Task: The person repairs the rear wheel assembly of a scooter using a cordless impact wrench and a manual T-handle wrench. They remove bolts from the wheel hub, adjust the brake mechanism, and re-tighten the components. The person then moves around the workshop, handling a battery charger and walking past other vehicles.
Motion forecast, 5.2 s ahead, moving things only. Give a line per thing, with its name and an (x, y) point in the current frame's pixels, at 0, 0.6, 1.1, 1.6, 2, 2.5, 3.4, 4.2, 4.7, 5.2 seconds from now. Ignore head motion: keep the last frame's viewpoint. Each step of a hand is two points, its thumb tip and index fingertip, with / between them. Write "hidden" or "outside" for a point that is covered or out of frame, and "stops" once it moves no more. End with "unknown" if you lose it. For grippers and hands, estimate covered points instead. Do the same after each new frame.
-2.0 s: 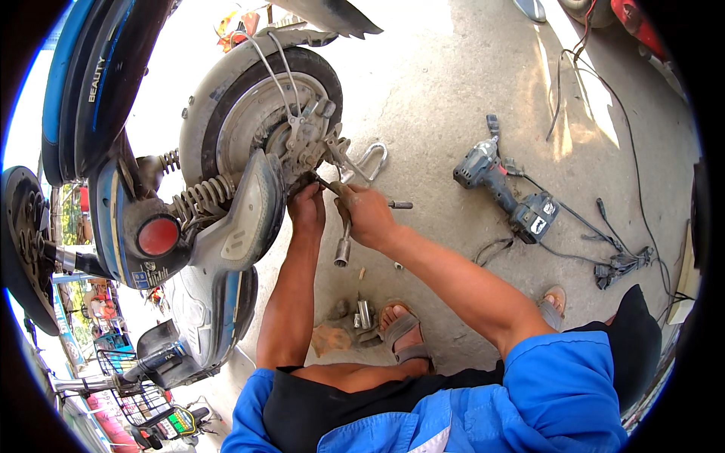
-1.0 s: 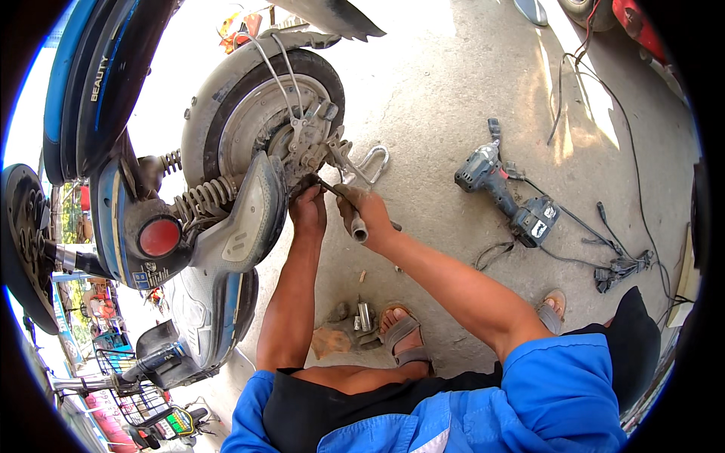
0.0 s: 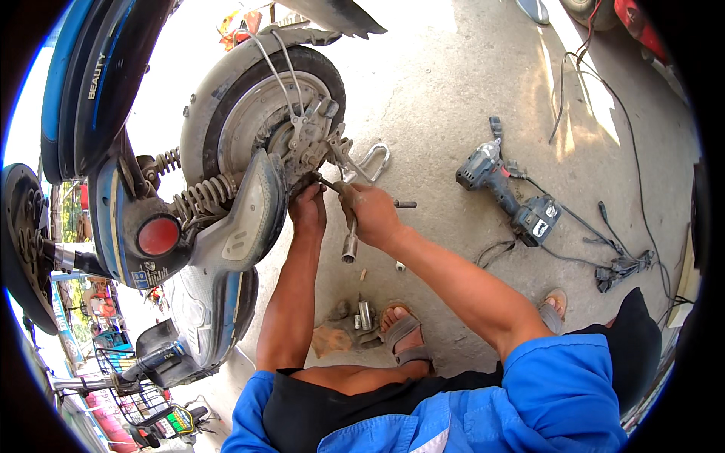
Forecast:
right hand: (349, 197)/(341, 189) (347, 200)/(344, 208) (356, 221)/(375, 219) (357, 191)/(355, 205) (360, 210)/(358, 210) (359, 196)/(362, 216) (338, 204)/(356, 197) (354, 192)/(348, 203) (346, 197)/(349, 203) (350, 195)/(341, 201)

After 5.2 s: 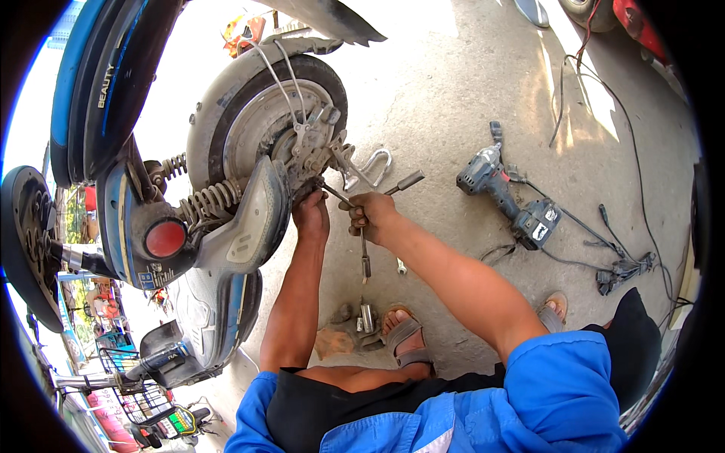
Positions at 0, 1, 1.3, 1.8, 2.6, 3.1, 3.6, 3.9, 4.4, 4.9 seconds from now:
right hand: (351, 200)/(342, 206) (348, 200)/(341, 208) (349, 202)/(340, 209) (352, 198)/(349, 205) (360, 207)/(360, 206) (360, 201)/(361, 201) (355, 209)/(353, 205) (353, 208)/(351, 203) (348, 207)/(351, 210) (347, 206)/(348, 212)

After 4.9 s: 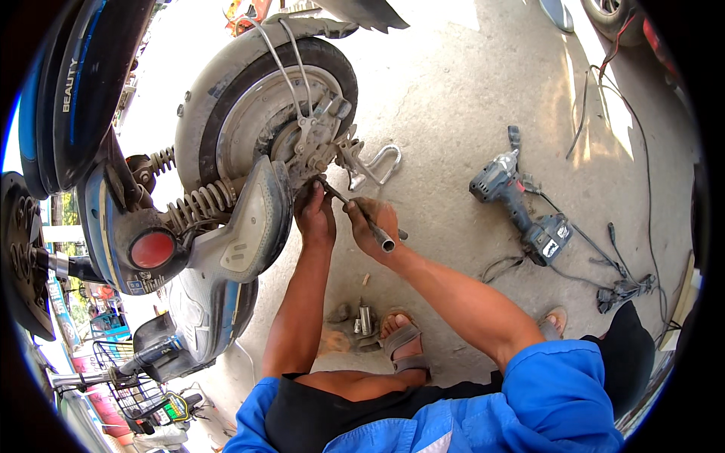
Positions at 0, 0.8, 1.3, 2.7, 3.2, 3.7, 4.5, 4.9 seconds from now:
three-way metal socket wrench: (364, 217) (367, 220) (370, 219) (370, 185) (364, 197) (369, 206) (329, 212) (313, 220)
left hand: (317, 184)/(318, 175) (384, 234)/(387, 227) (396, 219)/(391, 220) unknown
right hand: (353, 205)/(354, 212) (353, 215)/(353, 220) (347, 223)/(349, 226) (359, 189)/(357, 193) (353, 198)/(352, 201) (359, 207)/(357, 210) (323, 215)/(331, 221) (305, 222)/(315, 219)

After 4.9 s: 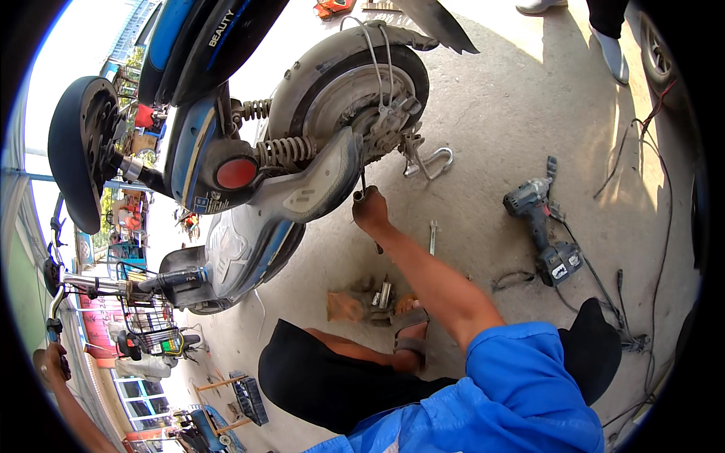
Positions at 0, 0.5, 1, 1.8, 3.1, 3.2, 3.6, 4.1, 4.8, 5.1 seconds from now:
three-way metal socket wrench: (364, 195) (387, 179) (367, 191) (373, 189) (376, 191) (385, 183) (382, 180) (357, 204) (417, 233) (424, 243)
left hand: (59, 348)/(59, 355) (59, 347)/(63, 355) (59, 350)/(62, 360) (57, 345)/(62, 354) (56, 341)/(58, 349) (57, 341)/(59, 350) (58, 341)/(60, 350) (57, 339)/(58, 348) (321, 286)/(321, 279) (389, 187)/(392, 180)
right hand: (357, 194)/(365, 194) (380, 185)/(387, 183) (361, 196)/(369, 195) (364, 193)/(373, 192) (371, 194)/(376, 189) (375, 190)/(381, 185) (379, 183)/(385, 179) (349, 208)/(353, 205) (406, 236)/(412, 243) (424, 239)/(433, 240)

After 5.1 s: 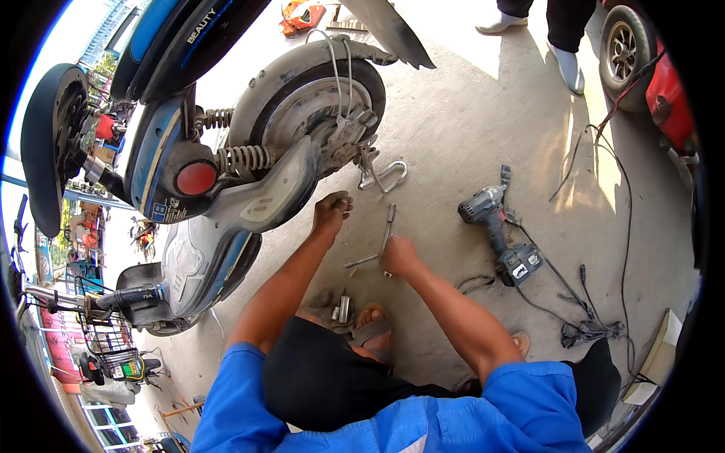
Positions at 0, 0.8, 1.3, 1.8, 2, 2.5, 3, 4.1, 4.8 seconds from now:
three-way metal socket wrench: (383, 253) (391, 233) stops
left hand: (346, 201)/(349, 194) (339, 185)/(344, 191) (333, 181)/(341, 184) (333, 177)/(341, 179) (322, 195)/(329, 195) (319, 199)/(326, 197) (320, 210)/(323, 208) (317, 193)/(322, 196) (317, 190)/(319, 190)
right hand: (382, 252)/(390, 252) (371, 246)/(376, 247) (361, 230)/(363, 232) (363, 228)/(362, 235) (358, 217)/(355, 224) (324, 189)/(320, 191) (320, 190)/(321, 194) (333, 182)/(333, 180) (327, 180)/(325, 173)

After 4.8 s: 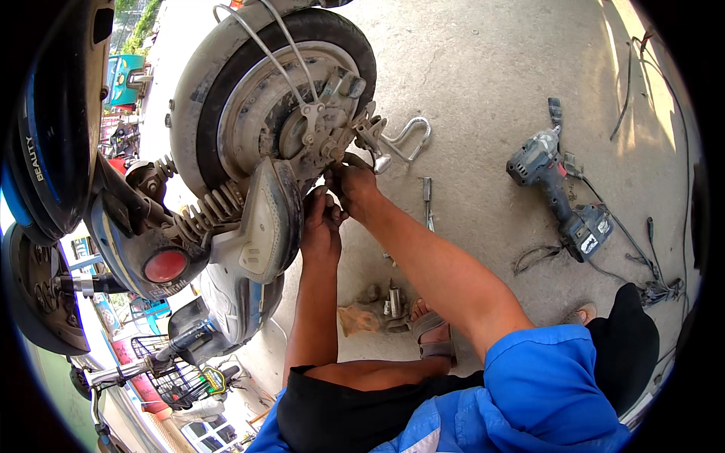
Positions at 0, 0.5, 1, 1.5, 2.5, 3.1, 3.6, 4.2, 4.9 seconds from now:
left hand: (322, 192)/(325, 189) (321, 192)/(325, 189) (320, 190)/(326, 188) (317, 187)/(320, 184) (300, 239)/(303, 243) (293, 220)/(293, 222) (288, 208)/(288, 206) (290, 228)/(275, 211) (376, 230)/(378, 221)
right hand: (334, 168)/(330, 159) (338, 160)/(336, 156) (336, 164)/(333, 151) (331, 170)/(322, 162) (346, 184)/(342, 175) (362, 194)/(357, 193) (385, 194)/(380, 193) (394, 201)/(390, 199) (415, 184)/(411, 191)

